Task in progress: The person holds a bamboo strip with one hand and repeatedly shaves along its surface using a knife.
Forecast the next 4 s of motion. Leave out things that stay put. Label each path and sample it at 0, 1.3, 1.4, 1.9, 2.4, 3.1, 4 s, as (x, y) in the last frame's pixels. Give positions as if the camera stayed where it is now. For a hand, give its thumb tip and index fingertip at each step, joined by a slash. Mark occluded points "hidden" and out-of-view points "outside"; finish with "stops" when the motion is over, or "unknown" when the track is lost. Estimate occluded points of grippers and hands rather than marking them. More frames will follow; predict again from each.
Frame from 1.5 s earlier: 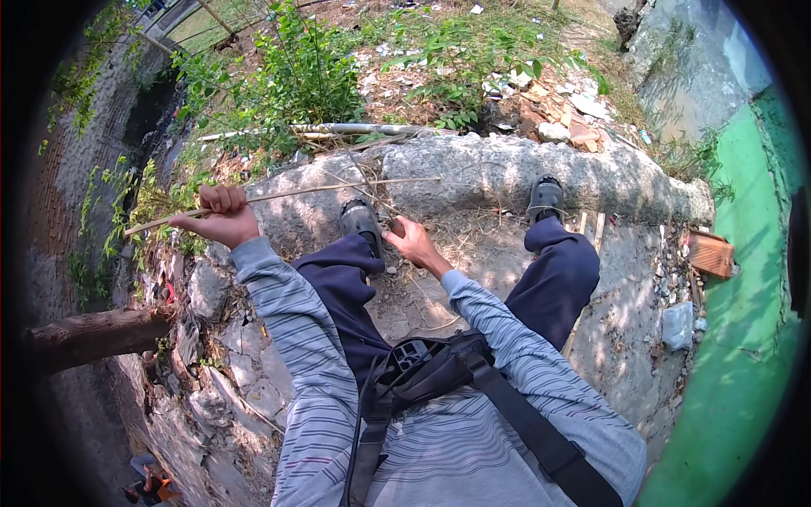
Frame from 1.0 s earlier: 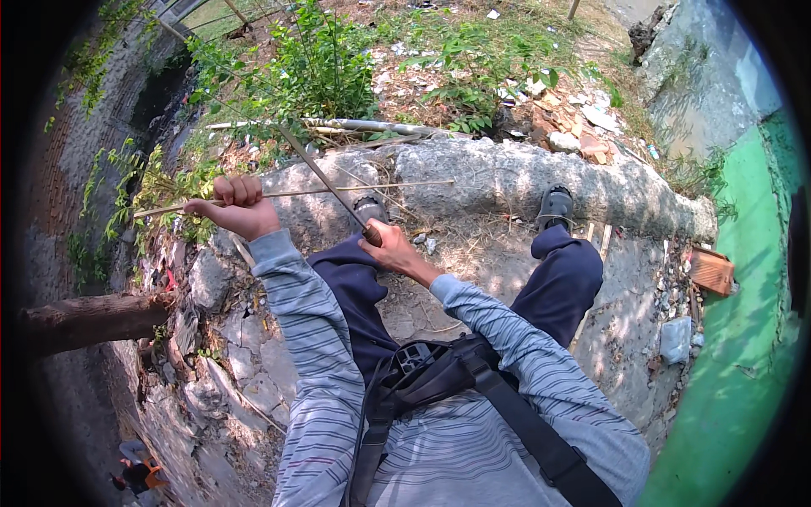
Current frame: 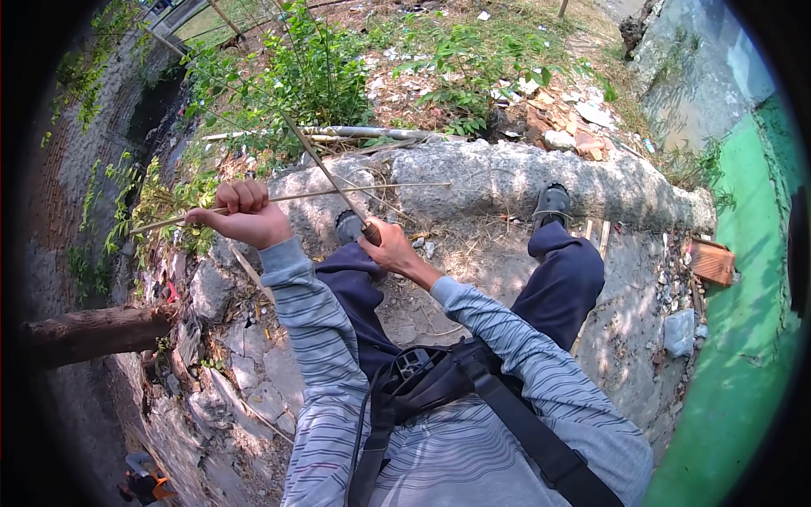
long knife with dark handle: (329, 177) (338, 178) (335, 176) (387, 182) (419, 196) (421, 203) (460, 205)
right hand: (360, 239)/(369, 232) (374, 235)/(380, 226) (370, 237)/(375, 228) (405, 230)/(413, 226) (433, 243)/(440, 240) (440, 250)/(444, 245) (462, 246)/(466, 251)

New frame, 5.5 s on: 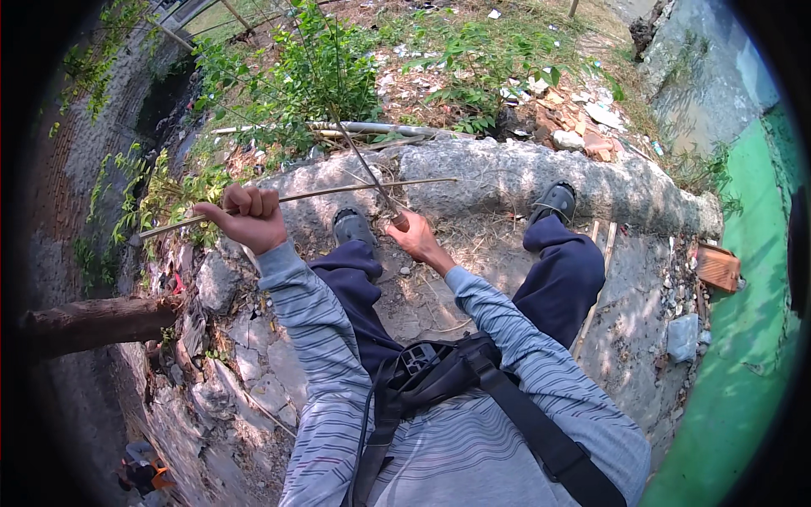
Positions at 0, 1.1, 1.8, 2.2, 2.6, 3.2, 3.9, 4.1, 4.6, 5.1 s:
thin bamboo strip: (297, 196) (294, 200) (290, 198) (295, 196) (300, 175) (300, 173) (290, 178) (300, 168) (297, 169) (291, 170)
long knife with dark handle: (369, 171) (355, 173) (363, 171) (368, 169) (379, 158) (401, 159) (372, 151) (412, 158) (421, 167) (397, 169)
left hand: (193, 214)/(238, 214) (198, 215)/(246, 216) (195, 210)/(241, 204) (281, 178)/(266, 158) (323, 174)/(324, 164) (332, 172)/(334, 164) (330, 175)/(333, 168) (335, 169)/(338, 162) (335, 169)/(339, 162) (329, 168)/(332, 160)
right hand: (389, 228)/(396, 228) (387, 223)/(392, 220) (398, 218)/(405, 214) (399, 218)/(405, 204) (402, 213)/(410, 208) (411, 209)/(419, 208) (406, 212)/(415, 211) (425, 208)/(432, 207) (435, 215)/(440, 212) (426, 220)/(431, 219)

